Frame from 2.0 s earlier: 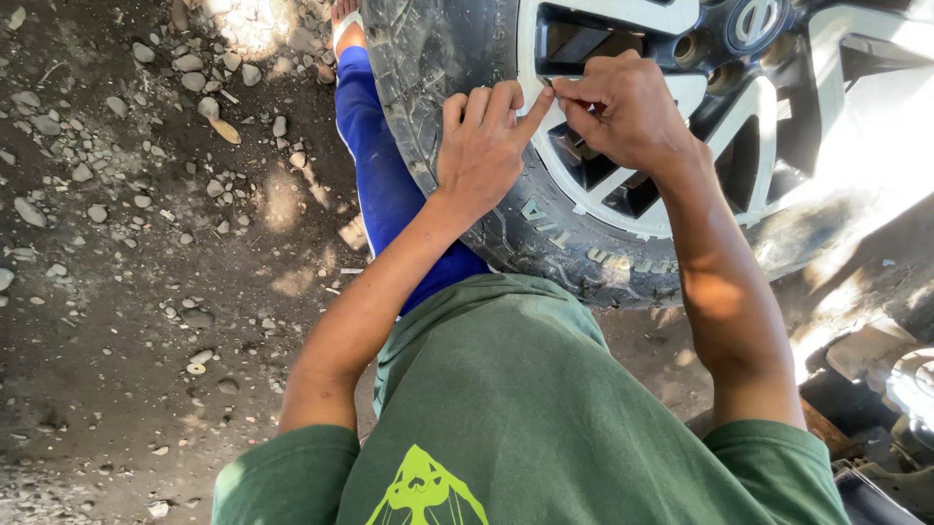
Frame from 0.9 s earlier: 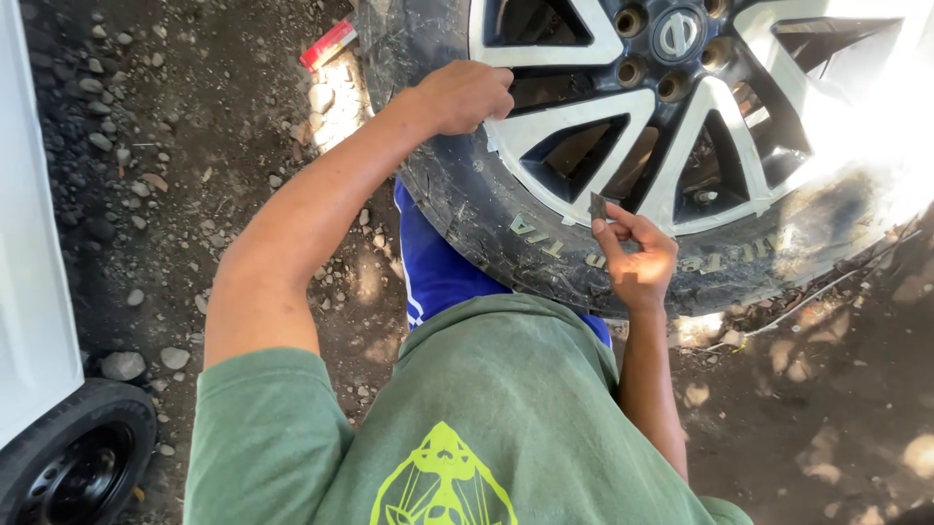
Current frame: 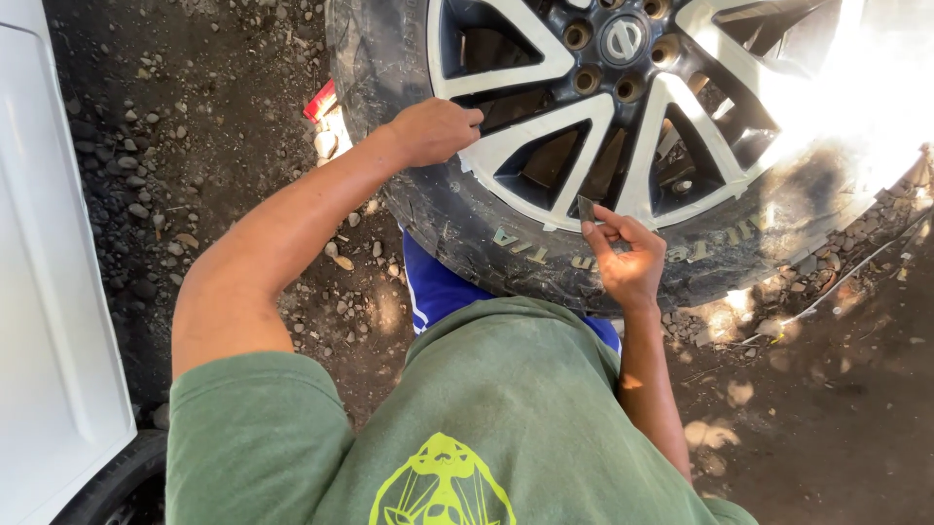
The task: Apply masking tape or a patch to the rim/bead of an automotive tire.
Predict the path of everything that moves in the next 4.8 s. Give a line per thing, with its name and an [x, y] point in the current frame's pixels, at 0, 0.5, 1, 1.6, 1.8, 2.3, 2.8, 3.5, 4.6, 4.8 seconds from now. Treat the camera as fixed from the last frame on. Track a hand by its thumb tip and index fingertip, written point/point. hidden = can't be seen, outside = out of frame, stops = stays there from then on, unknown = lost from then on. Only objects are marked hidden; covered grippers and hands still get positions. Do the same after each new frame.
small metal razor blade: [585, 209] [580, 206] [666, 180] [501, 209] [529, 222] [556, 135] [528, 168] [503, 186] stops
scrap of white masking tape: hidden [468, 52] [413, 229] hidden hidden hidden hidden hidden hidden hidden
left hand: [455, 142]/[456, 141] [458, 25]/[465, 15] [403, 217]/[414, 216] [387, 212]/[400, 215] [412, 254]/[406, 249] [514, 213]/[491, 232] [510, 181]/[475, 201] [518, 227]/[507, 201] stops
right hand: [586, 226]/[596, 207] [581, 223]/[590, 203] [675, 197]/[679, 175] [502, 215]/[488, 188] [538, 219]/[519, 199] [582, 164]/[581, 155] [542, 185]/[534, 167] [522, 198]/[511, 183] [512, 202]/[503, 196] [514, 203]/[505, 196]

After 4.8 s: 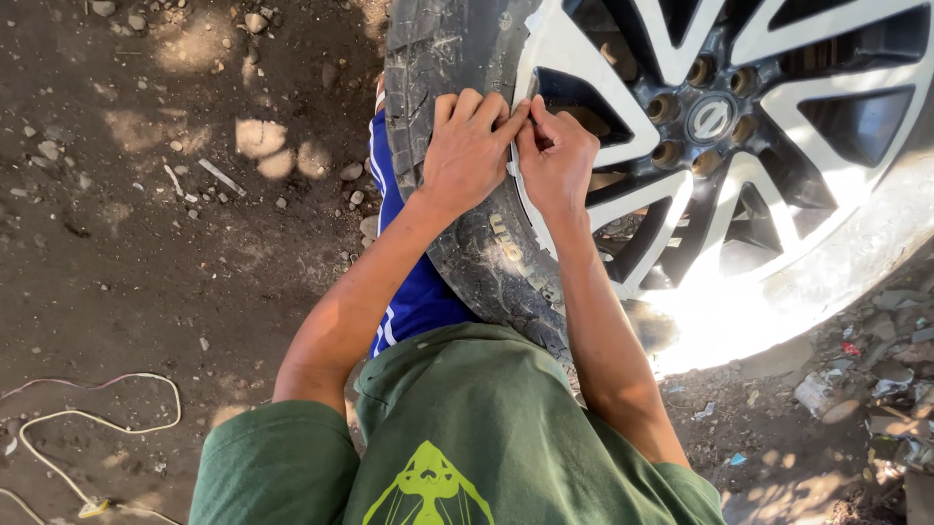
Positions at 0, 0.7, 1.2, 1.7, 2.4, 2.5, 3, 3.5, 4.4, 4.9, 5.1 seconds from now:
small metal razor blade: [534, 90] [531, 98] [528, 108] [527, 112] [528, 125] [529, 127] [530, 138] [529, 149] [531, 158] [540, 154] [596, 136]
left hand: [505, 131]/[527, 98] [515, 145]/[525, 111] [515, 148]/[524, 120] [515, 153]/[524, 123] [519, 167]/[527, 137] [519, 168]/[526, 140] [521, 177]/[527, 149] [519, 192]/[528, 162] [517, 194]/[533, 170] [525, 179]/[537, 164] [506, 137]/[516, 133]
right hand: [526, 114]/[528, 98] [527, 124]/[528, 108] [525, 135]/[528, 118] [525, 143]/[527, 127] [529, 153]/[530, 136] [530, 156]/[530, 137] [535, 167]/[534, 146] [534, 179]/[532, 159] [547, 185]/[538, 164] [565, 174]/[548, 159] [606, 164]/[606, 138]

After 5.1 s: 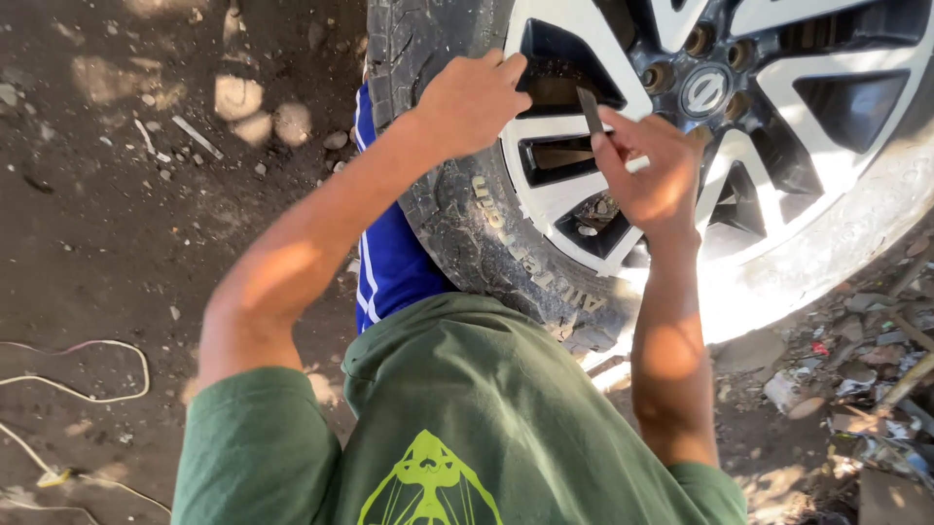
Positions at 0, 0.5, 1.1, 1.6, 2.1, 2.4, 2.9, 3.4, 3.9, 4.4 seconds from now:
small metal razor blade: [590, 111] [612, 210] [618, 222] [616, 226] hidden hidden hidden hidden [642, 274] [602, 173]
left hand: [498, 110]/[508, 107] [514, 87]/[519, 97] [524, 90]/[521, 96] [504, 91]/[509, 105] [500, 88]/[519, 93] [504, 89]/[505, 102] [555, 61]/[559, 58] outside [465, 204]/[463, 198] [495, 168]/[526, 145]
right hand: [597, 141]/[599, 114] [611, 232]/[622, 211] [617, 246]/[630, 225] [613, 250]/[629, 228] [799, 367]/[792, 340] [864, 440]/[878, 420] [818, 401]/[811, 384] [746, 289]/[736, 294] [638, 292]/[649, 273] [600, 188]/[595, 180]

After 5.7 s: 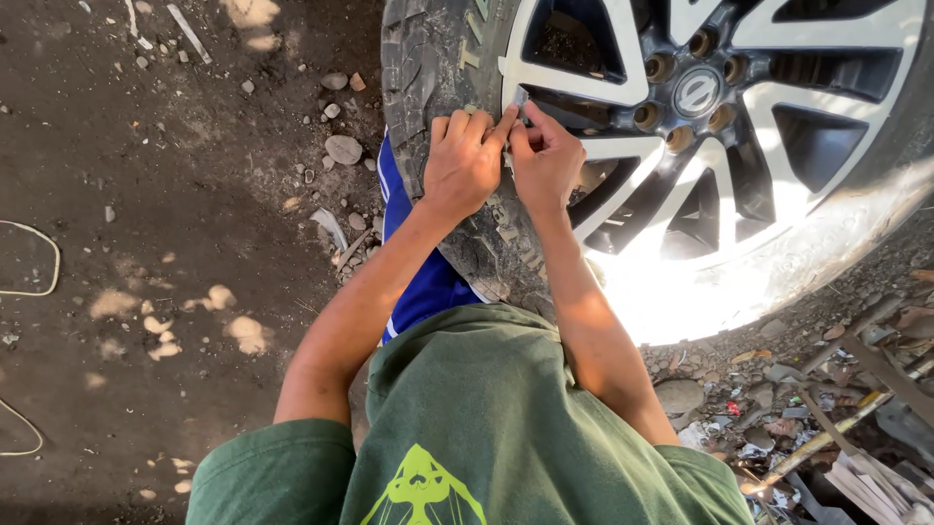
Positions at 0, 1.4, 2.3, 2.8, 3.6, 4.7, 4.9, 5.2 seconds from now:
small metal razor blade: [520, 99] [517, 97] [548, 67] hidden hidden hidden hidden hidden
left hand: [496, 141]/[513, 105] [502, 136]/[503, 103] [494, 106]/[505, 76] [503, 99]/[506, 78] [509, 107]/[504, 67] stops
right hand: [517, 123]/[528, 102] [512, 116]/[518, 99] [565, 72]/[560, 59] [554, 77]/[548, 77] [552, 77]/[535, 76] [555, 76]/[536, 69] [557, 80]/[545, 72] [564, 71]/[542, 75]

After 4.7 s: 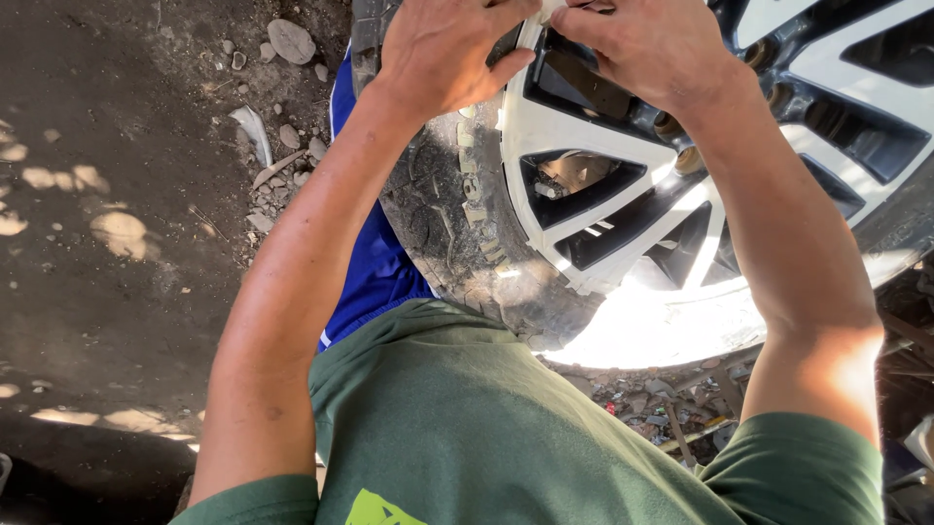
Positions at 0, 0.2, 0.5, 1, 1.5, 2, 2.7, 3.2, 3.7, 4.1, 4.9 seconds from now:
small metal razor blade: hidden hidden hidden [638, 75] [548, 54] [543, 58] [542, 57] [538, 63] [533, 77] [530, 87] [527, 99]
left hand: [522, 57]/[528, 6] [520, 57]/[528, 7] [523, 57]/[528, 6] [522, 72]/[540, 22] [511, 100]/[531, 52] [505, 98]/[522, 56] [504, 99]/[522, 62] [509, 95]/[521, 71] [506, 107]/[513, 87] [503, 116]/[498, 110] [507, 125]/[490, 122]
right hand: [586, 38]/[567, 20] [585, 45]/[577, 28] [598, 37]/[572, 31] [613, 60]/[619, 51] [539, 84]/[558, 60] [537, 83]/[551, 61] [532, 82]/[541, 62] [532, 90]/[537, 72] [529, 103]/[533, 86] [525, 111]/[529, 94] [525, 128]/[528, 111]

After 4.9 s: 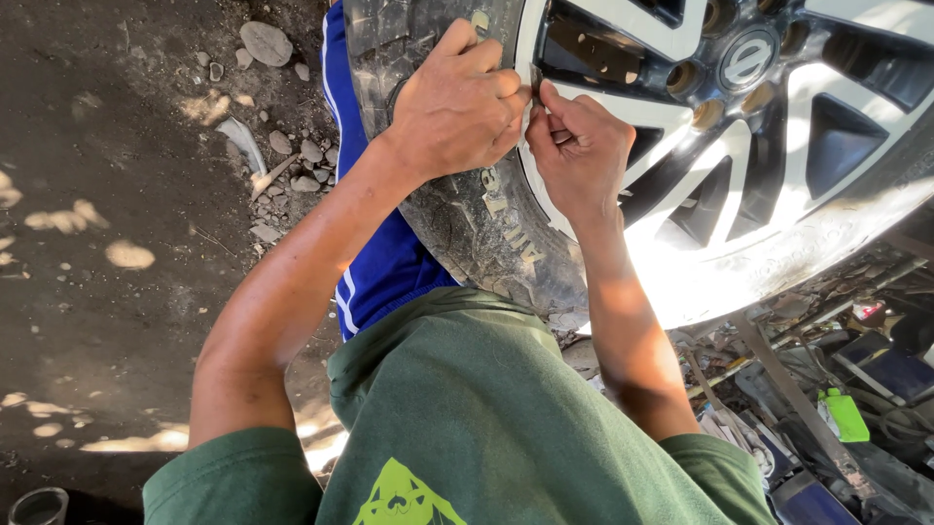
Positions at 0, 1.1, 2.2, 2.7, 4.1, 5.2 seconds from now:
small metal razor blade: [536, 77] [540, 84] [620, 145] [620, 149] [640, 163] [577, 161]
left hand: [518, 108]/[498, 106] [521, 126]/[529, 92] [501, 59]/[528, 55] [499, 54]/[514, 46] outside [548, 255]/[554, 225]
right hand: [536, 108]/[537, 89] [551, 110]/[550, 98] [621, 166]/[630, 145] [621, 172]/[630, 152] [638, 188]/[652, 161] [583, 182]/[591, 159]

